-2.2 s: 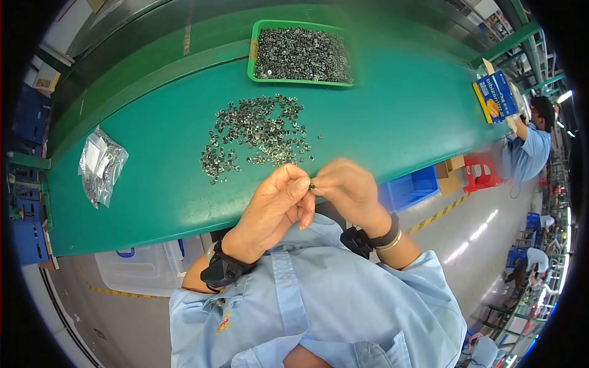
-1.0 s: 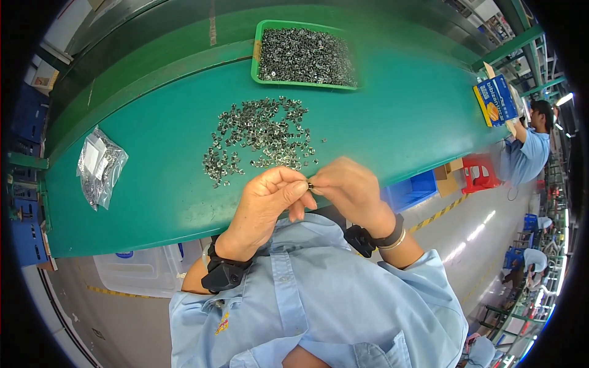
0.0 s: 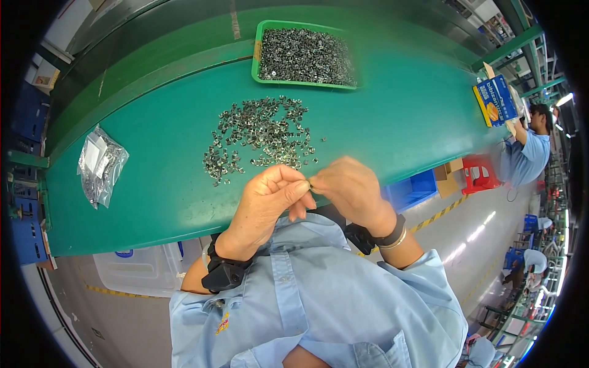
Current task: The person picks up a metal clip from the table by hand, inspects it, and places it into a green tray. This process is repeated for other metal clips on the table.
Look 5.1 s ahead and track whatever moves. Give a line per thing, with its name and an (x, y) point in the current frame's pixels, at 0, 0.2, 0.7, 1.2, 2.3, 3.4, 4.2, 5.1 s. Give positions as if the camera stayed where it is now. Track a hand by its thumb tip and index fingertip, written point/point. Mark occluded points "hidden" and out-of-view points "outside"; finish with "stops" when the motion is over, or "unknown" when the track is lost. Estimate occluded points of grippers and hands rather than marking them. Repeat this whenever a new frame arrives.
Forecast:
small metal clip: (323, 140) (323, 140) (323, 140) (323, 140) (323, 140) (323, 142) (309, 174) (316, 193)
left hand: (301, 182)/(306, 183) (300, 180)/(306, 182) (304, 184)/(308, 181) (306, 183)/(310, 186) (302, 182)/(309, 186) (289, 176)/(299, 171) (304, 177)/(311, 174) (313, 198)/(315, 190)
right hand: (316, 188)/(317, 182) (317, 189)/(317, 181) (315, 188)/(318, 180) (317, 190)/(321, 182) (317, 190)/(319, 183) (332, 147)/(328, 136) (318, 180)/(315, 165) (323, 196)/(325, 187)

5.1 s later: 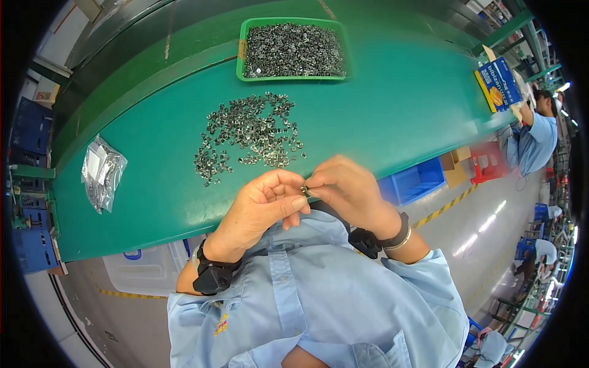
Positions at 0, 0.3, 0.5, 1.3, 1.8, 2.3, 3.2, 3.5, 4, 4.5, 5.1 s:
small metal clip: (305, 190) (305, 188) (304, 186) (300, 188) (305, 188) (304, 194) (305, 172) hidden hidden hidden hidden
small metal clip: (304, 155) (304, 155) (304, 155) (304, 155) (304, 155) (304, 155) (304, 155) (304, 155) (303, 152) (302, 167) (298, 177)
left hand: (300, 195)/(303, 187) (295, 187)/(302, 184) (294, 184)/(302, 183) (290, 185)/(297, 188) (296, 183)/(298, 188) (290, 188)/(296, 192) (286, 172)/(295, 178) (271, 170)/(282, 170) (269, 173)/(281, 171) (289, 175)/(305, 168) (288, 174)/(303, 177)
right hand: (312, 192)/(312, 183) (311, 193)/(311, 183) (312, 192)/(312, 183) (309, 194)/(310, 186) (311, 192)/(313, 185) (309, 196)/(311, 191) (311, 170)/(314, 166) (312, 49)/(312, 45) (316, 158)/(312, 151) (308, 174)/(310, 162) (304, 185)/(307, 174)

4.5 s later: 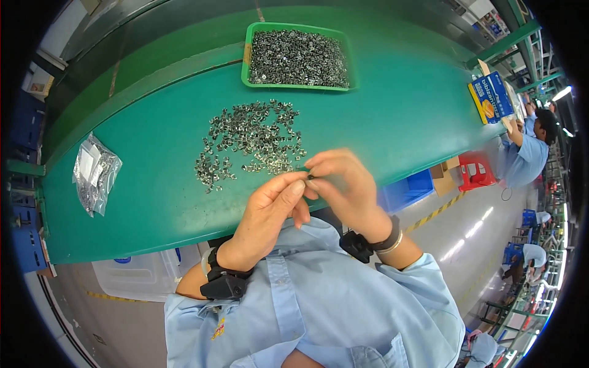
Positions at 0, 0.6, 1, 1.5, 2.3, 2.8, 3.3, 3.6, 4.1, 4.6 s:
small metal clip: (310, 177) (305, 186) (303, 185) (306, 194) (308, 196) (305, 195) (304, 193) (299, 190) (305, 167) hidden
left hand: (294, 183)/(309, 176) (293, 182)/(307, 186) (291, 184)/(303, 185) (294, 189)/(299, 195) (293, 190)/(299, 194) (292, 186)/(298, 195) (293, 183)/(297, 191) (288, 182)/(295, 191) (284, 177)/(294, 179) (276, 181)/(287, 174)
right hand: (312, 182)/(317, 171) (308, 193)/(312, 183) (308, 191)/(312, 183) (308, 199)/(313, 188) (309, 200)/(315, 193) (307, 197)/(312, 192) (307, 196)/(311, 190) (304, 193)/(308, 188) (313, 163)/(315, 157) (320, 141)/(320, 131)

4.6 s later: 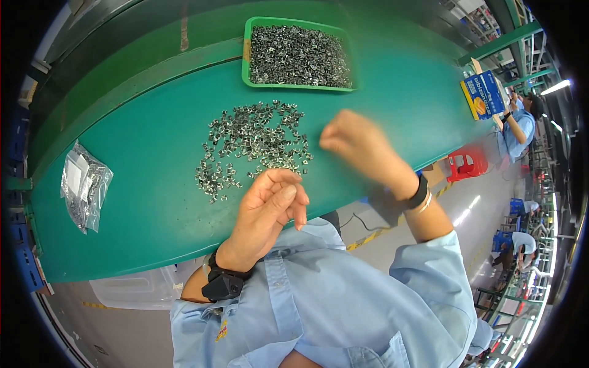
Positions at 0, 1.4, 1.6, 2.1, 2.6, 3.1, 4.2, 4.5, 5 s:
small metal clip: (310, 157) (317, 189) (316, 191) (318, 194) (320, 194) (318, 199) (320, 205) (316, 187) hidden
left hand: (288, 188)/(298, 180) (307, 189)/(312, 181) (308, 191)/(313, 185) (310, 194)/(316, 193) (312, 195)/(319, 193) (310, 194)/(313, 198) (310, 203)/(314, 203) (298, 194)/(305, 195) (284, 191)/(294, 190)
right hand: (327, 144)/(327, 133) (321, 196)/(327, 184) (323, 195)/(327, 186) (324, 199)/(329, 191) (324, 200)/(331, 193) (322, 202)/(328, 198) (321, 210)/(328, 204) (323, 186)/(327, 181) (327, 120)/(326, 115)

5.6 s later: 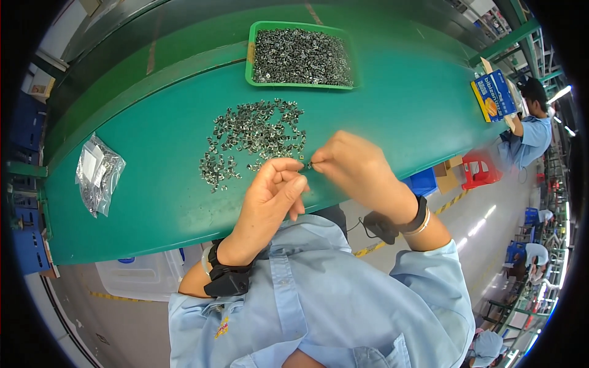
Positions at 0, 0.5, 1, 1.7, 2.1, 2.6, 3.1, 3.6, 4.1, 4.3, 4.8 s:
small metal clip: (310, 165) (305, 179) (306, 185) (311, 192) stops
left hand: (298, 177)/(300, 172) (294, 179)/(302, 181) (297, 183)/(309, 184) (300, 189)/(305, 194) stops
right hand: (322, 166)/(322, 160) (313, 186)/(314, 175) (315, 187)/(316, 179) (316, 195)/(318, 187) stops

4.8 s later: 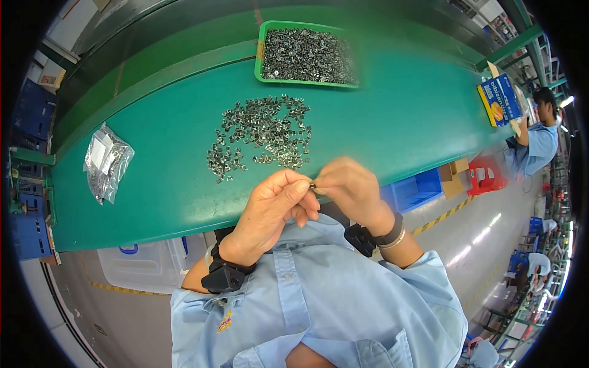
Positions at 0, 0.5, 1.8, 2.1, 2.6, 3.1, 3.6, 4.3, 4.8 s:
small metal clip: hidden hidden hidden hidden hidden hidden hidden (332, 128) (308, 167)
left hand: (302, 179)/(308, 188) (302, 180)/(310, 188) (279, 175)/(294, 171) (279, 176)/(295, 171) (282, 179)/(298, 174) (283, 182)/(297, 178) unknown
right hand: (317, 189)/(321, 184) (318, 185)/(322, 182) (338, 129)/(325, 121) (309, 146)/(294, 135) (320, 115)/(305, 109) (346, 145)/(340, 132) (338, 122)/(334, 114) (343, 130)/(339, 124) (315, 173)/(318, 161)

